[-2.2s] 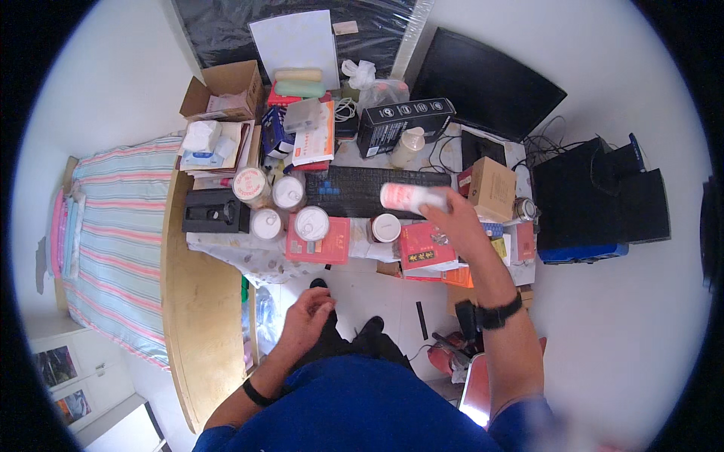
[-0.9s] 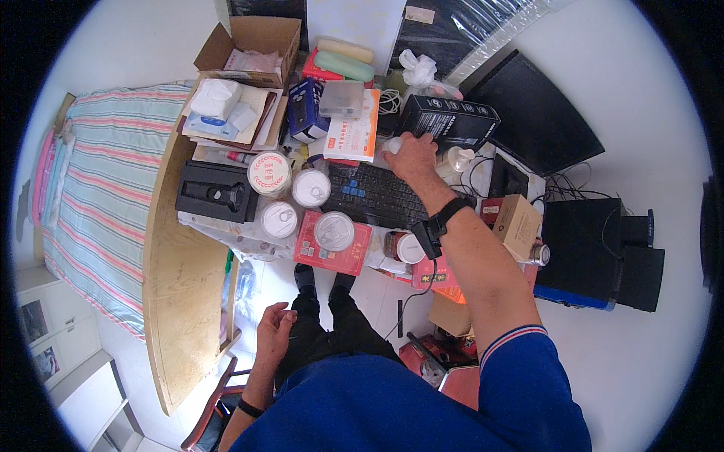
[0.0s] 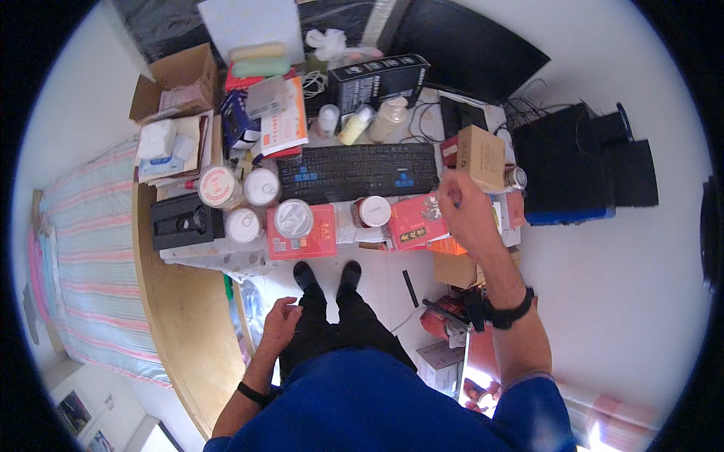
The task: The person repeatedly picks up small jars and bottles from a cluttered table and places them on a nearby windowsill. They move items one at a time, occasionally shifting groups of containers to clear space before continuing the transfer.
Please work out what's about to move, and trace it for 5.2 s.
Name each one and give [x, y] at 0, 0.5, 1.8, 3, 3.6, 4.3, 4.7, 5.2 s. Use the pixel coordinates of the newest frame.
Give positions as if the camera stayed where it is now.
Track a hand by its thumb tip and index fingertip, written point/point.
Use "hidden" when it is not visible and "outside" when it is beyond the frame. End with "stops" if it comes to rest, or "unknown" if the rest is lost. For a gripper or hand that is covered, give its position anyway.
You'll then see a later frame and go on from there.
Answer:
amber jar with white lid: hidden hidden [474, 391] [470, 388] [457, 431] outside [513, 446] [523, 426]
clear can with pull-tab lid: hidden hidden [480, 397] [479, 403] outside outside outside outside
left hand: [298, 310]/[293, 301] [360, 325]/[356, 313] [469, 388]/[478, 375] [461, 391]/[474, 379] [450, 432]/[462, 420] outside/[502, 447] [509, 447]/[518, 437] [519, 427]/[527, 418]
right hand: [440, 198]/[445, 181] [454, 339]/[458, 326] [465, 412]/[474, 410] [470, 404]/[481, 401] outside outside outside outside

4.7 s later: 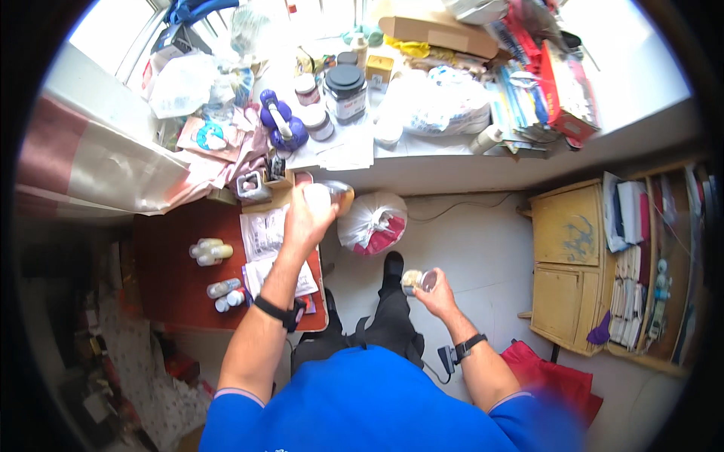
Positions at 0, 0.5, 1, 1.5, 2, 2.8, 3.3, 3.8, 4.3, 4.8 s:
amber jar with white lid: [329, 198] [351, 124] stops
clear can with pull-tab lid: [419, 281] [460, 247] [454, 227] [415, 140] [412, 143] stops
left hand: [335, 206]/[308, 183] [359, 131]/[332, 119] [355, 144]/[326, 123] [383, 240]/[363, 222] [394, 256]/[378, 241] [357, 292]/[343, 278] [268, 327]/[260, 320] [212, 294]/[198, 286] [222, 263]/[211, 242] [209, 264]/[208, 255]
right hand: [415, 291]/[437, 269] [457, 259]/[471, 238] [450, 239]/[465, 220] [411, 161]/[427, 131] [403, 159]/[427, 149] [430, 276]/[438, 264] [357, 303]/[361, 286] [288, 309]/[293, 293] [241, 306]/[242, 288] [226, 300]/[220, 277]

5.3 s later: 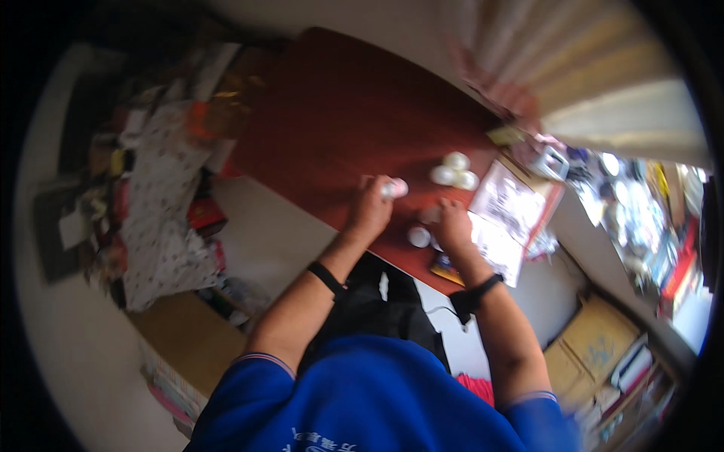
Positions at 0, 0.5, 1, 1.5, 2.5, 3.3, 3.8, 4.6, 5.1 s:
pink-labelled bottle with clear cap: [393, 189] [381, 224] [316, 242] [201, 269] [131, 293] [95, 262] [101, 264] [86, 248] [84, 186]
pair of small clear-capped bottles: [433, 214] [450, 202] [420, 230] [238, 241] [146, 204] [96, 186] [101, 171] stops
left hand: [387, 195]/[388, 181] [378, 229]/[370, 214] [320, 241]/[308, 229] [209, 267]/[212, 262] [137, 297]/[142, 299] [103, 270]/[103, 268] [109, 272]/[109, 271] [97, 245]/[95, 241] [99, 255]/[99, 251]
right hand: [430, 221]/[440, 201] [454, 207]/[465, 190] [433, 241]/[436, 218] [242, 242]/[242, 225] [143, 199]/[146, 190] [96, 185]/[97, 172] [103, 173]/[102, 162] [92, 250]/[85, 242] [84, 186]/[82, 172]

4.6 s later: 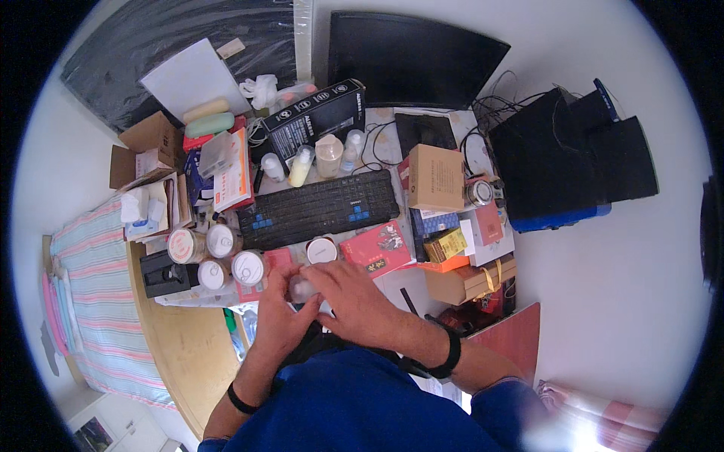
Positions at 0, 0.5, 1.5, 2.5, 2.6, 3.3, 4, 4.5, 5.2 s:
pink-labelled bottle with clear cap: [302, 288] [380, 166] [417, 243] [405, 223] [407, 225] [407, 225] hidden hidden hidden
left hand: [318, 297]/[298, 267] [297, 307]/[287, 287] [353, 297]/[353, 300] [349, 274]/[352, 277] [348, 275]/[352, 279] [326, 335]/[329, 336] [391, 367]/[389, 364] [444, 380]/[441, 378] [501, 413]/[511, 404]
right hand: [319, 310]/[308, 273] [373, 160]/[392, 136] [413, 251]/[426, 231] [409, 241]/[418, 217] [415, 251]/[425, 227] [401, 371]/[406, 362] [434, 414]/[440, 408] [447, 431]/[452, 428] [509, 419]/[519, 415]

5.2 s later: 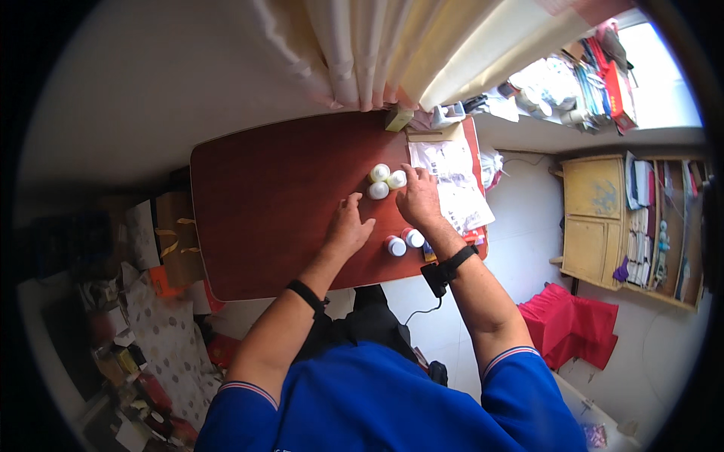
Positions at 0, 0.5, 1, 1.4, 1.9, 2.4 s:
white bottle with clear cap: [378, 190] [372, 195] [341, 245] [314, 273] [339, 307] [395, 326]
pair of yellow bottles: [389, 176] [378, 178] [413, 179] [443, 209] [442, 307] [497, 351]
left hand: [371, 219]/[360, 194] [378, 202]/[367, 186] [344, 249]/[328, 237] [310, 279]/[300, 267] [332, 310]/[327, 296] [395, 327]/[392, 310]
right hand: [403, 193]/[405, 164] [385, 191]/[376, 169] [417, 179]/[426, 162] [447, 211]/[459, 194] [447, 310]/[460, 294] [501, 354]/[511, 347]

